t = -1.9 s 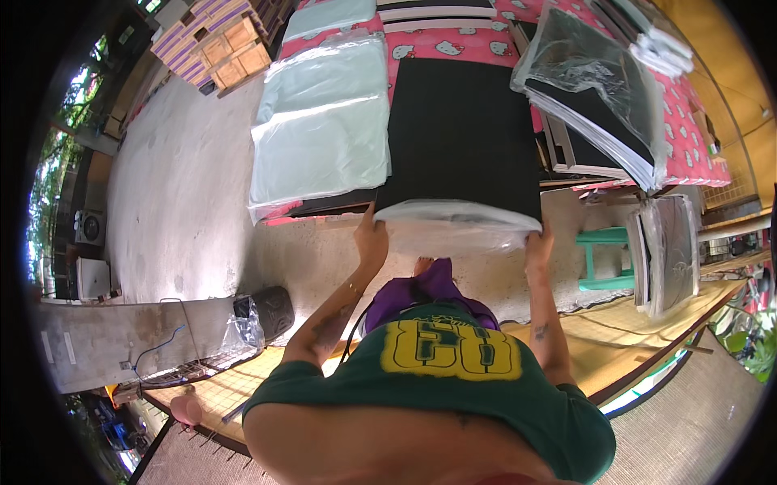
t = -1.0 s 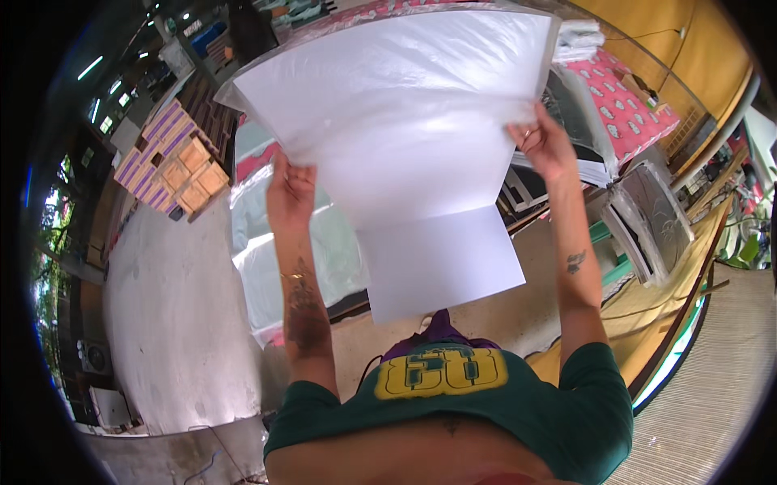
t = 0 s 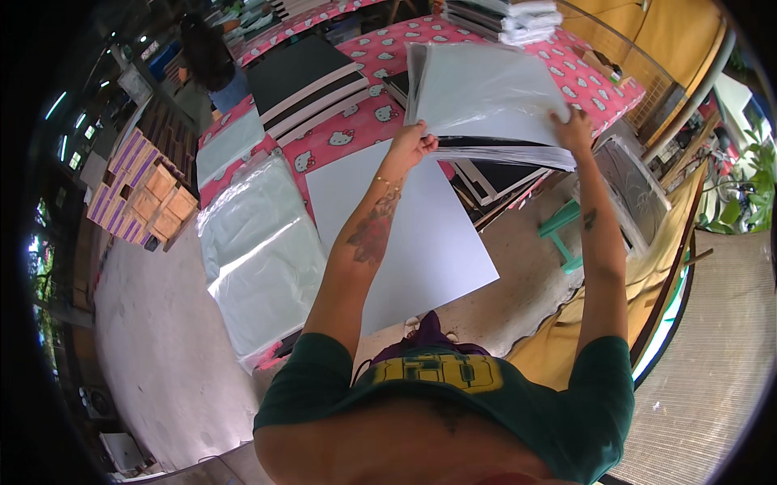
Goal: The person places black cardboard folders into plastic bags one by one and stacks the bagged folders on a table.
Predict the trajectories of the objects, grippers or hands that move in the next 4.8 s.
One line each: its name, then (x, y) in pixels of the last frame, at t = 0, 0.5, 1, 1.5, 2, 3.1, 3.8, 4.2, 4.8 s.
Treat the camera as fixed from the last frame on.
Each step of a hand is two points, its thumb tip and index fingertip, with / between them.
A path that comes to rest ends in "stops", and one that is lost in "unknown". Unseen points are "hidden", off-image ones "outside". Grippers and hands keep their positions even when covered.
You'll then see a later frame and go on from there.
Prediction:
clear plastic bag: hidden (263, 263) (262, 271) (339, 258) (424, 242) (411, 265) (433, 303) (431, 329) (425, 323)
left hand: (422, 118)/(426, 124) (299, 291)/(292, 288) (310, 271)/(305, 264) (191, 302)/(192, 307) (345, 235)/(345, 228) (342, 264)/(340, 256) (352, 322)/(356, 316) (333, 336)/(335, 331) (355, 342)/(340, 325)
right hand: (554, 113)/(571, 104) (470, 154)/(477, 135) (327, 275)/(321, 274) (523, 177)/(516, 174) (437, 232)/(433, 209) (500, 227)/(514, 220) (527, 221)/(509, 233) (528, 261)/(512, 257) (505, 281)/(502, 262)

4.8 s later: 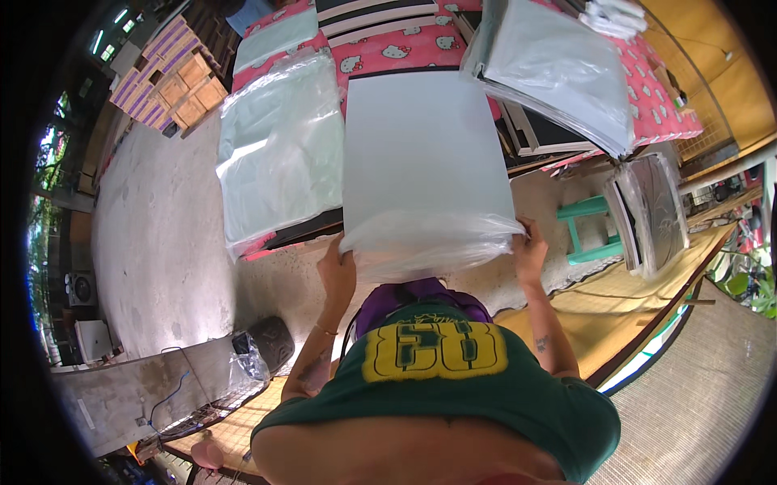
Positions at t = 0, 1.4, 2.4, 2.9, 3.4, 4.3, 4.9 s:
black and white cardboard sheet: (425, 164) (554, 27) (566, 59) stops
clear plastic bag: (431, 245) (557, 17) (580, 53) stops
clear plastic bag: (282, 145) (282, 145) (371, 162) (418, 100) (472, 65) (405, 143) (435, 142)
left hand: (349, 252)/(338, 230) (462, 51)/(462, 57) (378, 157)/(366, 150) (300, 84)/(295, 71) (345, 36)/(326, 11) (279, 55)/(306, 51) (372, 75)/(378, 31)
right hand: (519, 234)/(522, 214) (628, 110)/(624, 111) (409, 153)/(398, 147) (536, 94)/(514, 84) (522, 62)/(559, 40) (532, 154)/(520, 149) (495, 138)/(465, 77)

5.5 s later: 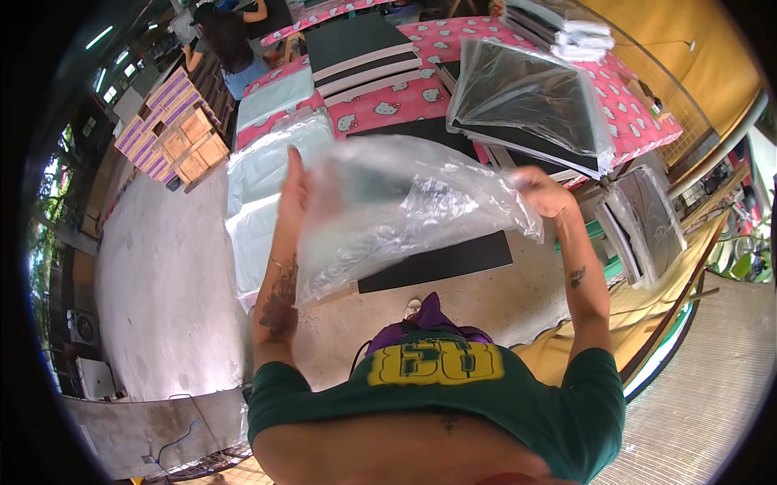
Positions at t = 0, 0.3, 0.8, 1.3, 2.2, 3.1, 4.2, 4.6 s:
black and white cardboard sheet: (431, 204) (431, 204) (431, 204) (426, 199) (402, 91) (518, 93) (522, 101) (522, 101)
clear plastic bag: (407, 206) (411, 227) (438, 262) (436, 289) (404, 63) (518, 88) (522, 101) (522, 101)
clear plastic bag: hidden hidden hidden hidden hidden hidden (338, 196) (471, 173)
left hand: (311, 173)/(334, 188) (322, 236)/(337, 233) (335, 280)/(349, 276) (359, 302)/(352, 278) (313, 137)/(314, 135) (445, 99)/(449, 107) (319, 206)/(317, 202) (145, 234)/(148, 230)
right hand: (527, 183)/(510, 166) (511, 224)/(498, 212) (535, 249)/(526, 238) (512, 270)/(512, 247) (526, 119)/(518, 110) (573, 128)/(588, 125) (401, 197)/(395, 196) (584, 149)/(566, 145)

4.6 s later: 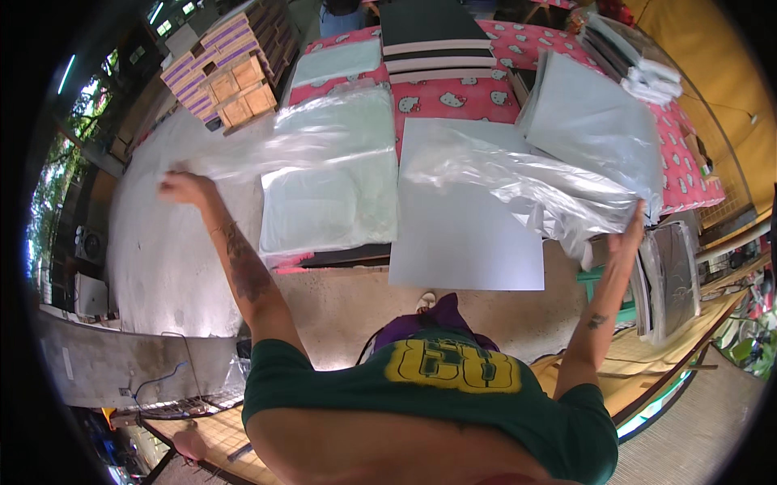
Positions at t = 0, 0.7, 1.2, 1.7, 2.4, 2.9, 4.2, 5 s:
black and white cardboard sheet: (467, 206) (467, 206) (467, 206) (467, 206) (467, 206) (467, 206) (467, 206) (486, 222)
clear plastic bag: (528, 188) (473, 196) (587, 196) (480, 225) (468, 233) (477, 190) (503, 280) (466, 293)
clear plastic bag: hidden hidden (111, 156) (329, 173) stops
clear plastic bag: (261, 152) (327, 181) (327, 181) hidden hidden hidden hidden hidden
left hand: (174, 171)/(179, 166) (394, 165)/(398, 166) (165, 122)/(160, 124) (440, 191)/(443, 194) (483, 201)/(503, 164) (407, 159)/(407, 142) (380, 273)/(393, 273) (377, 258)/(376, 234)
right hand: (642, 198)/(626, 188) (556, 199)/(538, 189) (692, 220)/(682, 206) (506, 209)/(500, 203) (509, 238)/(504, 229) (548, 229)/(557, 196) (598, 265)/(587, 272) (533, 291)/(544, 273)

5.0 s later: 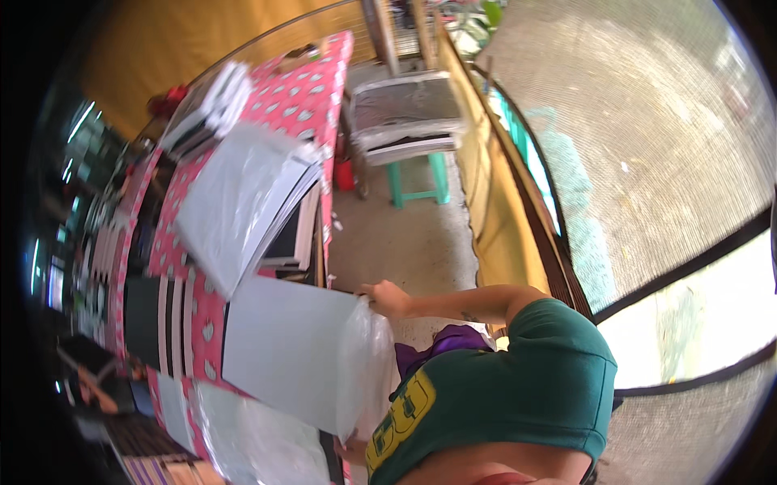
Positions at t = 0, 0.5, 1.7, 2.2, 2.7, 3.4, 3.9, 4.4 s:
black and white cardboard sheet: (297, 352) (165, 320) (193, 242) (241, 207) (223, 237) stops
clear plastic bag: (368, 370) (178, 323) (191, 237) (232, 200) (217, 230) stops
clear plastic bag: (267, 443) (267, 443) (267, 443) (267, 443) (277, 457) (272, 393) (267, 380) (248, 358)
left hand: (334, 436)/(314, 431) (200, 478)/(173, 482) (218, 337)/(221, 332) (234, 311)/(237, 305) (282, 467)/(284, 472) (256, 408)/(252, 407) (228, 428)/(238, 432) (209, 425)/(199, 424)
right hand: (372, 305)/(356, 291) (218, 265)/(195, 255) (289, 185)/(286, 186) (313, 148)/(322, 136) (265, 329)/(243, 316) (263, 350)/(261, 351) (236, 315)/(237, 320) (237, 323)/(220, 316)

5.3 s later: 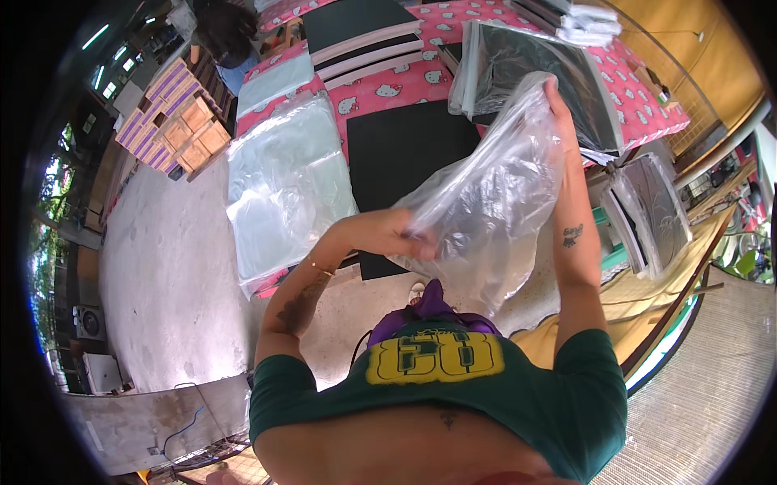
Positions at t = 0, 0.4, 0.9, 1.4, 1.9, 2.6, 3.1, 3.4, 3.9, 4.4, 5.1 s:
black and white cardboard sheet: (413, 176) (413, 176) (413, 176) (428, 178) (429, 196) (413, 75) (509, 58) (533, 75) stops
clear plastic bag: (492, 200) (482, 190) (414, 247) (441, 273) (432, 225) (414, 69) (509, 59) (533, 72) stops
clear plastic bag: (285, 188) (285, 188) (285, 188) (285, 188) (285, 188) (285, 188) (285, 188) (285, 188) (285, 188) (296, 187) (400, 168)
left hand: (418, 202)/(430, 213) (363, 204)/(364, 189) (323, 221)/(340, 217) (366, 284)/(356, 269) (265, 249)/(268, 220) (340, 174)/(343, 173) (411, 103)/(414, 105) (463, 99)/(467, 98) (292, 231)/(275, 201) (344, 180)/(334, 193) (338, 154)/(330, 166)
right hand: (539, 97)/(508, 99) (552, 159)/(514, 161) (530, 268)/(505, 260) (519, 261)/(522, 235) (624, 196)/(588, 160) (511, 159)/(505, 159) (582, 119)/(580, 120) (512, 142)/(522, 100) (516, 121)/(529, 97) (378, 205)/(374, 190) (473, 157)/(459, 153)

